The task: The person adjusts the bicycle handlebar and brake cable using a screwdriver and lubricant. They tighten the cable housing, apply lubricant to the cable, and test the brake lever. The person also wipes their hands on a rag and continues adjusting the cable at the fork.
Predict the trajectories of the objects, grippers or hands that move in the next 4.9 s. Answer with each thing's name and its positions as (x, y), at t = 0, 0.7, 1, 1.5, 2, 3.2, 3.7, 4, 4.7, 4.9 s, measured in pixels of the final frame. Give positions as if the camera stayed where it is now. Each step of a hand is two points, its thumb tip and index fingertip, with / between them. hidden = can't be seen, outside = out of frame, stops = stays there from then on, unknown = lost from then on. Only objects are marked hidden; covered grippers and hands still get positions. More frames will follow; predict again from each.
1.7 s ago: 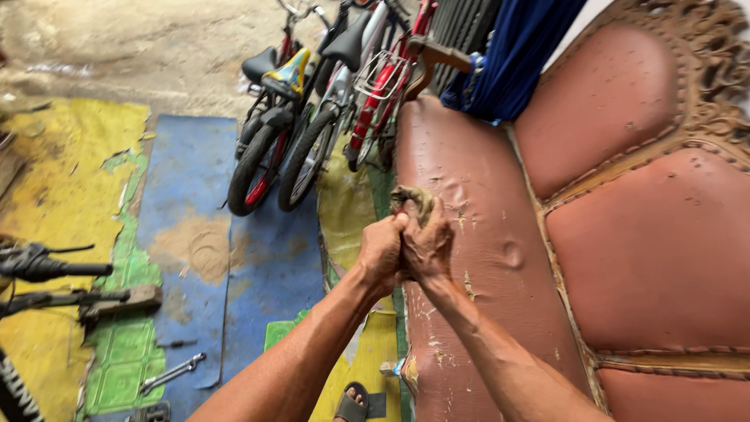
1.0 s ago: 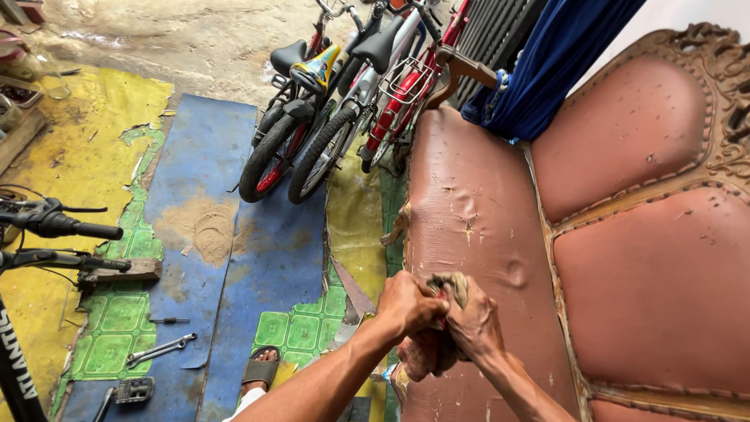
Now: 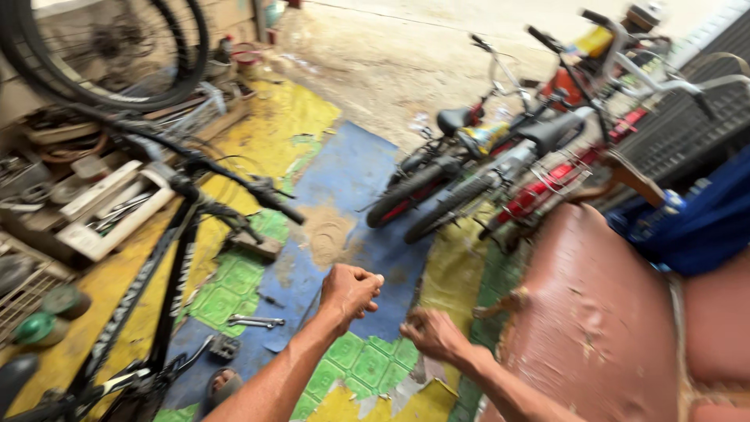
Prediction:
black Atlantis bicycle: (185, 217) (183, 168) (180, 192) (190, 206) (192, 214) (193, 218) (194, 220) (196, 220) (199, 222) (201, 224)
left hand: (380, 277)/(378, 286) (189, 178)/(191, 188) (182, 140)/(177, 149) (176, 149)/(175, 159) (193, 159)/(188, 171) (202, 163)/(196, 177) (201, 165)/(195, 179) (203, 165)/(196, 181) (205, 169)/(198, 183) (207, 171)/(200, 186)
right hand: (402, 330)/(411, 323) (229, 186)/(242, 184) (208, 173)/(226, 173) (216, 185)/(232, 184) (224, 188)/(234, 190) (227, 191)/(237, 190) (229, 192)/(236, 191) (229, 193)/(238, 191) (230, 190)/(240, 192) (232, 193)/(242, 194)

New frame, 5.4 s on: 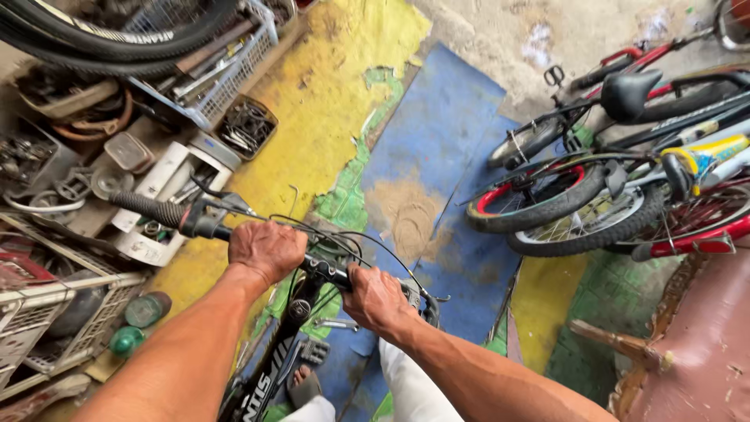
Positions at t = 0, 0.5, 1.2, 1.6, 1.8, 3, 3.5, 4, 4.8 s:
black Atlantis bicycle: (299, 311) (301, 309) (311, 299) (306, 310) (304, 311) (304, 306) (301, 308) (311, 305) (308, 308)
left hand: (296, 235)/(287, 248) (302, 229)/(292, 247) (315, 224)/(303, 242) (307, 231)/(297, 249) (308, 237)/(297, 256) (308, 234)/(296, 252) (302, 223)/(290, 238) (311, 222)/(301, 235) (309, 227)/(295, 240)
right hand: (347, 286)/(355, 284) (350, 286)/(358, 286) (361, 280)/(367, 274) (356, 287)/(361, 283) (355, 290)/(361, 287) (357, 290)/(361, 287) (352, 283)/(357, 280) (360, 281)/(367, 279) (358, 286)/(363, 284)

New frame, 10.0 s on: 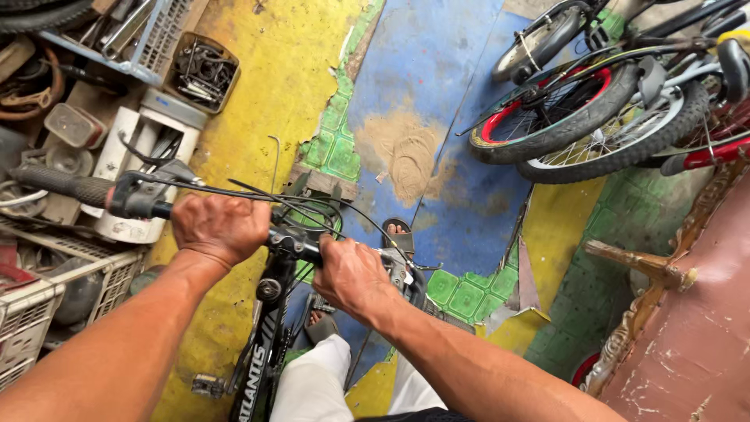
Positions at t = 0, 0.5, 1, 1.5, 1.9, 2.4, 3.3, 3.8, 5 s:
black Atlantis bicycle: (270, 290) (273, 289) (272, 287) (272, 288) (262, 282) (254, 289) (267, 285) (273, 288) (278, 283)
left hand: (253, 196)/(241, 218) (245, 194)/(234, 210) (248, 193)/(237, 209) (246, 196)/(237, 217) (251, 189)/(239, 208) (231, 202)/(218, 224) (244, 192)/(233, 211) (261, 195)/(253, 212) (268, 198)/(262, 218)
right hand: (325, 261)/(330, 260) (327, 260)/(331, 256) (327, 259)/(332, 256) (330, 260)/(333, 255) (318, 260)/(321, 256) (310, 262)/(314, 252) (321, 254)/(325, 254) (328, 261)/(333, 259) (333, 254)/(340, 254)

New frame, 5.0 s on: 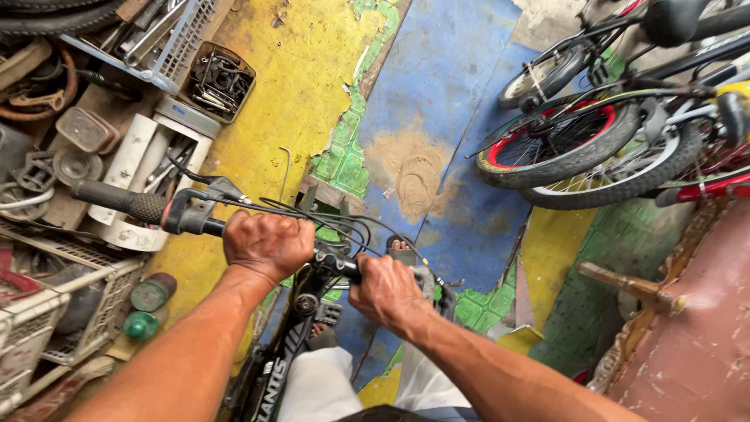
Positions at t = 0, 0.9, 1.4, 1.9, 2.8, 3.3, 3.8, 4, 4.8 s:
black Atlantis bicycle: (306, 305) (305, 313) (307, 304) (315, 283) (314, 296) (311, 313) (314, 296) (308, 304) (310, 297)
left hand: (300, 219)/(290, 239) (296, 225)/(288, 246) (300, 215)/(290, 232) (310, 202)/(301, 220) (310, 211)/(299, 231) (304, 224)/(293, 241) (308, 212)/(298, 232) (304, 218)/(293, 233) (307, 209)/(298, 229)
right hand: (360, 277)/(366, 277) (361, 283)/(365, 282) (362, 277)/(368, 274) (366, 262)/(373, 260) (368, 274)/(374, 267) (365, 288)/(372, 283) (368, 272)/(373, 269) (367, 279)/(371, 281) (364, 271)/(372, 265)

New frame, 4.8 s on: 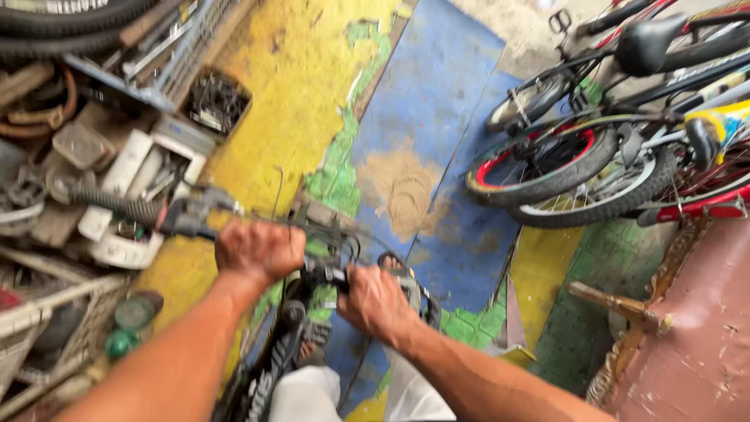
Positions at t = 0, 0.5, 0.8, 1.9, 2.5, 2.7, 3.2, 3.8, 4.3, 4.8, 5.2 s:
right hand: (347, 287)/(355, 281) (348, 299)/(352, 297) (348, 290)/(353, 287) (346, 284)/(353, 284) (344, 300)/(351, 296) (347, 295)/(351, 294) (348, 287)/(355, 287) (350, 286)/(358, 286) (344, 297)/(354, 292) (350, 291)/(355, 290) (342, 291)/(347, 287)

